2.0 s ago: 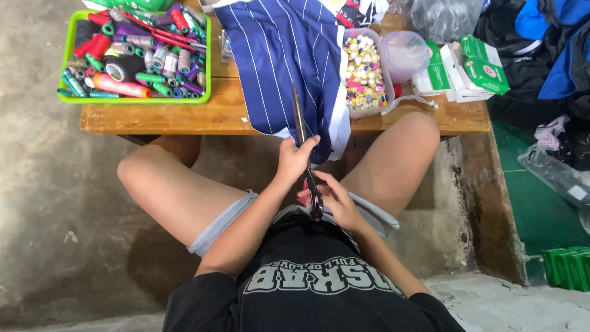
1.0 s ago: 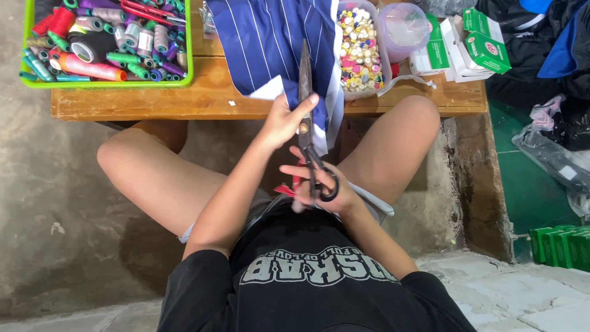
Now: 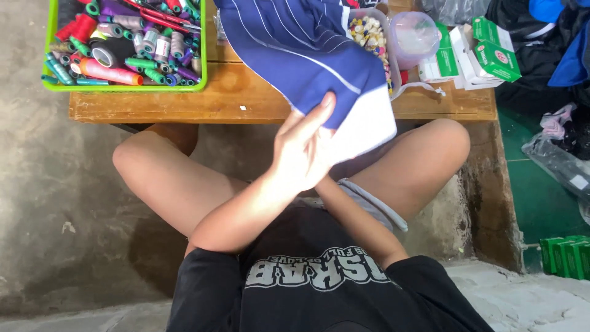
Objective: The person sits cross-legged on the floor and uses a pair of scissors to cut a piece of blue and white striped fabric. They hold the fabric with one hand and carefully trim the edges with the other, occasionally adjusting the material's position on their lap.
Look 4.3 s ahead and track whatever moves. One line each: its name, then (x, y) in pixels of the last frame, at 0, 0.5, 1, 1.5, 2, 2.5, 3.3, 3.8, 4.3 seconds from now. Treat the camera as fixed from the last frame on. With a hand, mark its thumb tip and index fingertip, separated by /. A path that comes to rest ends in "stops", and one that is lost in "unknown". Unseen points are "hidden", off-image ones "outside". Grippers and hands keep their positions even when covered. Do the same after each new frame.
large black-handled scissors: (373, 75) (392, 59) outside (498, 53) (383, 128) (337, 148) (318, 160) (319, 160) (326, 155)
blue fabric with white stripes: (309, 60) (295, 61) (355, 20) (337, 55) (338, 54) (336, 53) (337, 53) (335, 52) (339, 40)
left hand: (325, 97)/(332, 84) (229, 108)/(228, 109) (264, 61)/(263, 70) (287, 111)/(266, 90) (297, 119)/(301, 95) (295, 129)/(268, 107) (294, 133)/(268, 101) (298, 145)/(296, 120) (300, 93)/(310, 66)
right hand: (322, 137)/(330, 128) (405, 103)/(403, 77) outside (457, 87)/(485, 75) (389, 168)/(373, 168) (360, 181)/(324, 156) (329, 202)/(312, 168) (329, 202)/(314, 168) (339, 194)/(320, 164)

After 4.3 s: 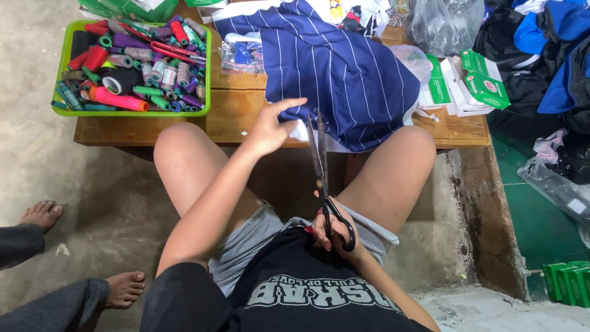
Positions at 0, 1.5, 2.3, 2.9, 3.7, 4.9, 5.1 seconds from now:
large black-handled scissors: (321, 183) (314, 186) (304, 186) (304, 185) (308, 181) stops
left hand: (296, 123)/(305, 98) (286, 116)/(285, 88) (280, 116)/(279, 87) (286, 131)/(287, 91) (292, 132)/(298, 103) (294, 135)/(296, 104) (296, 139)/(297, 102)
right hand: (334, 222)/(316, 191) (331, 221)/(312, 194) (322, 220)/(304, 196) (322, 220)/(304, 194) (322, 217)/(306, 189) stops

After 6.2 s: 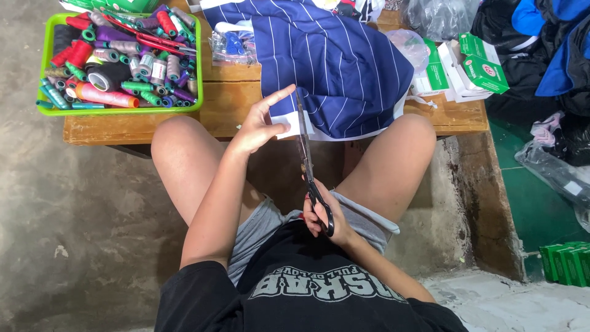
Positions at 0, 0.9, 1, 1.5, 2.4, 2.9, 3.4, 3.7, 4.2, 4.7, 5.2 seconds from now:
left hand: (290, 130)/(295, 88) (300, 137)/(298, 90) (301, 139)/(298, 90) (302, 141)/(296, 88) (301, 147)/(293, 86) (302, 145)/(290, 81) (285, 108)/(289, 83) (290, 122)/(289, 84) (292, 119)/(286, 80) (303, 135)/(295, 84) (303, 135)/(294, 83)

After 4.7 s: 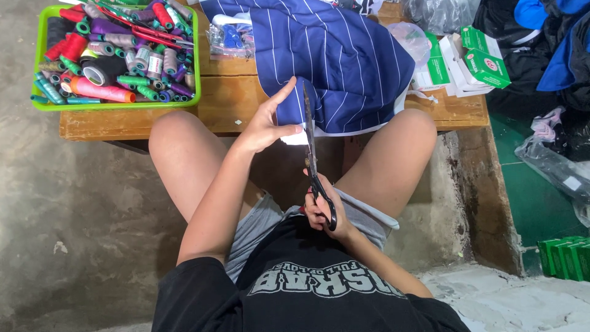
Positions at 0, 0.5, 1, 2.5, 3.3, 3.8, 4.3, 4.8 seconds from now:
left hand: (302, 130)/(295, 79) (302, 130)/(293, 78) (301, 131)/(292, 77) (300, 138)/(292, 80) (298, 141)/(287, 78) (303, 143)/(291, 77) (296, 119)/(292, 84) (303, 132)/(293, 77)

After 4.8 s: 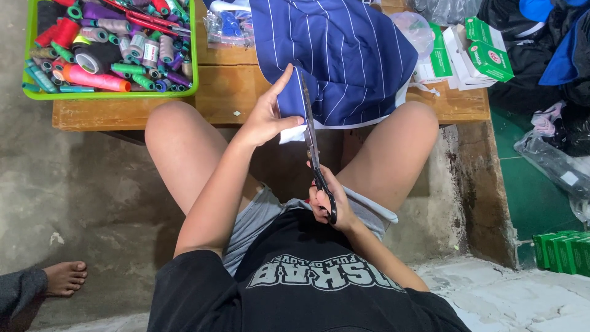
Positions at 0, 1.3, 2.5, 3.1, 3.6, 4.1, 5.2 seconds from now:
left hand: (304, 124)/(293, 67) (304, 133)/(295, 67) (305, 137)/(296, 68) (305, 137)/(295, 66) (293, 99)/(294, 73) (299, 100)/(293, 66) (301, 97)/(300, 67)

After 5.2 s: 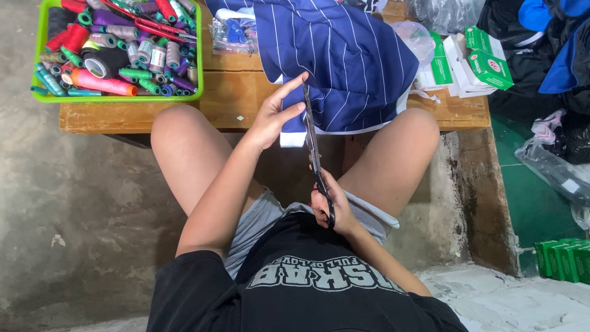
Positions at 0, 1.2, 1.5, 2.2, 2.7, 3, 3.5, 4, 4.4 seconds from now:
left hand: (304, 103)/(304, 74) (294, 105)/(295, 77) (293, 105)/(292, 73) (298, 112)/(293, 69) (301, 120)/(296, 73) (300, 120)/(296, 73) (301, 120)/(294, 72) (302, 122)/(289, 64) (298, 122)/(289, 64)

